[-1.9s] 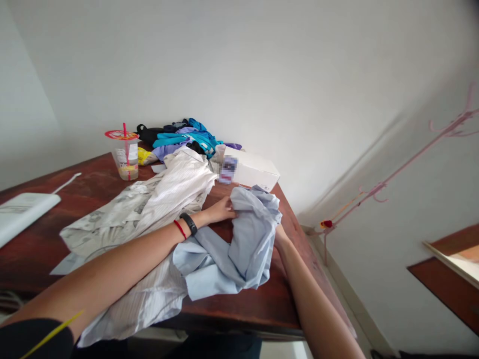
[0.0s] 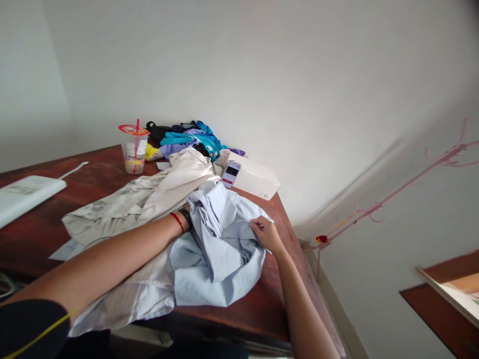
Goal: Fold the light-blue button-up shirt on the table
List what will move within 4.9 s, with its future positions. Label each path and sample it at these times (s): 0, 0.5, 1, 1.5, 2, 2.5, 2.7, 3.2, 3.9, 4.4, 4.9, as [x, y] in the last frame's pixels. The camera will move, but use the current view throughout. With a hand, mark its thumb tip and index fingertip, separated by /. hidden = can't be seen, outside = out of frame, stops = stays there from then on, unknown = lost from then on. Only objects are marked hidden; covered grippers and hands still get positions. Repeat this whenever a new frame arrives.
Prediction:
light-blue button-up shirt: [221, 242] [223, 242] [224, 243] [225, 248] [221, 244] [229, 241] [223, 235] [238, 237] [234, 272] [244, 284] [245, 273]
right hand: [251, 224]/[249, 222] [310, 217]/[311, 214] [244, 231]/[245, 217] [250, 225]/[247, 218] [241, 250]/[248, 211] [244, 245]/[246, 216] [244, 235]/[247, 216] [248, 227]/[250, 216] [256, 230]/[258, 218] [255, 231]/[259, 219] [264, 229]/[265, 222]

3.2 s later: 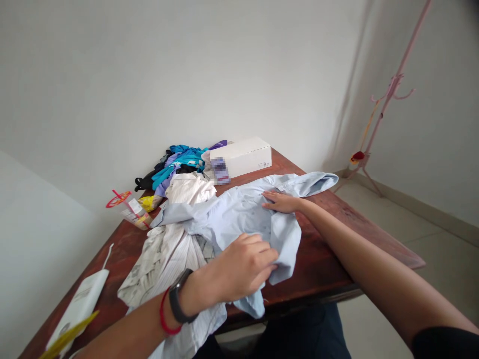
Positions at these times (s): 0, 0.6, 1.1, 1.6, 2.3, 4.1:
light-blue button-up shirt: [251, 224] [275, 251] [283, 259] [280, 248] [289, 250] [263, 228]
left hand: [276, 268]/[270, 274] [303, 352]/[311, 296] [231, 273]/[238, 271] [231, 267]/[233, 270] unknown
right hand: [261, 207]/[259, 195] [270, 203]/[268, 191] [270, 205]/[270, 191] [280, 196]/[279, 189] [281, 196]/[279, 190] [299, 155]/[304, 155]

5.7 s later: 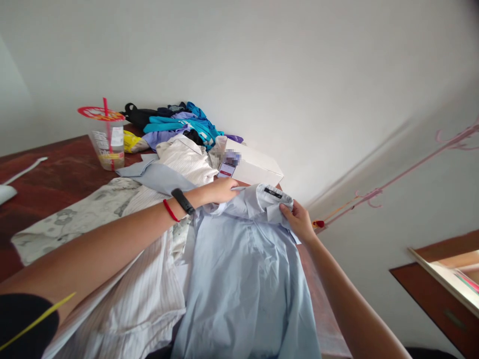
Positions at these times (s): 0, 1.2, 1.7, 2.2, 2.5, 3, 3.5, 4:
light-blue button-up shirt: [245, 264] [248, 266] [252, 274] [262, 284] [258, 281] [249, 274] stops
left hand: [238, 188]/[237, 189] [221, 265]/[220, 258] [197, 269]/[198, 273] [179, 306]/[182, 316] [209, 252]/[214, 244] [231, 204]/[229, 192] [242, 232]/[244, 220] [243, 226]/[243, 218]
right hand: [281, 205]/[279, 202] [268, 274]/[271, 263] [284, 284]/[286, 291] [317, 329]/[326, 341] [307, 301]/[308, 312] unknown

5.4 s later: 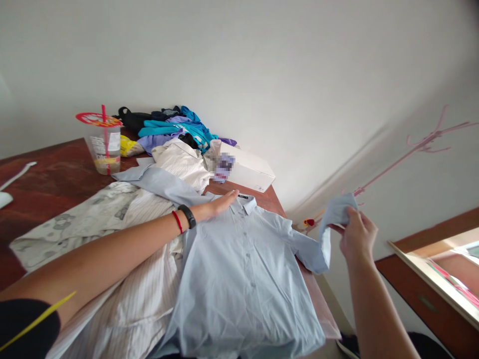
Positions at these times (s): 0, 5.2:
right hand: [346, 208]/[343, 212] [236, 225]/[232, 230]

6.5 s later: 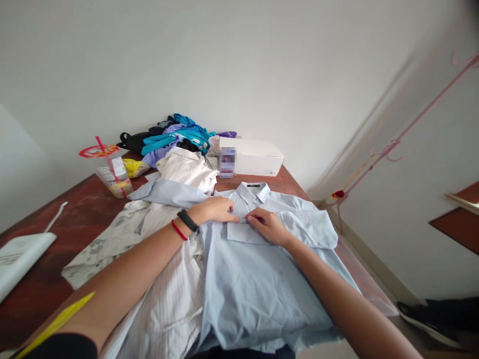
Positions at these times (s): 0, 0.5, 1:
left hand: [239, 223]/[231, 216] [240, 222]/[235, 214] [240, 216]/[240, 211]
right hand: [249, 217]/[246, 221] [254, 213]/[251, 210] [255, 216]/[253, 210]

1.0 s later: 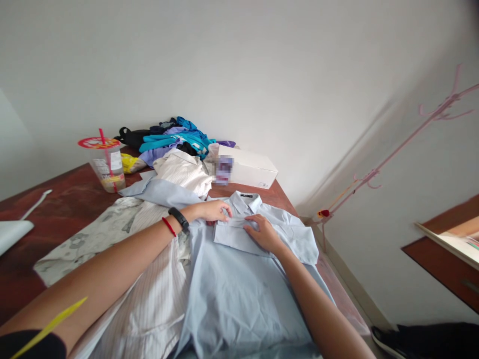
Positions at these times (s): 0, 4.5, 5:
light-blue button-up shirt: [245, 271] [254, 272] [256, 272]
left hand: [232, 224]/[231, 219] [217, 210]/[219, 206] [216, 207]/[217, 200]
right hand: [246, 225]/[244, 219] [278, 247]/[277, 236] [285, 244]/[286, 234]

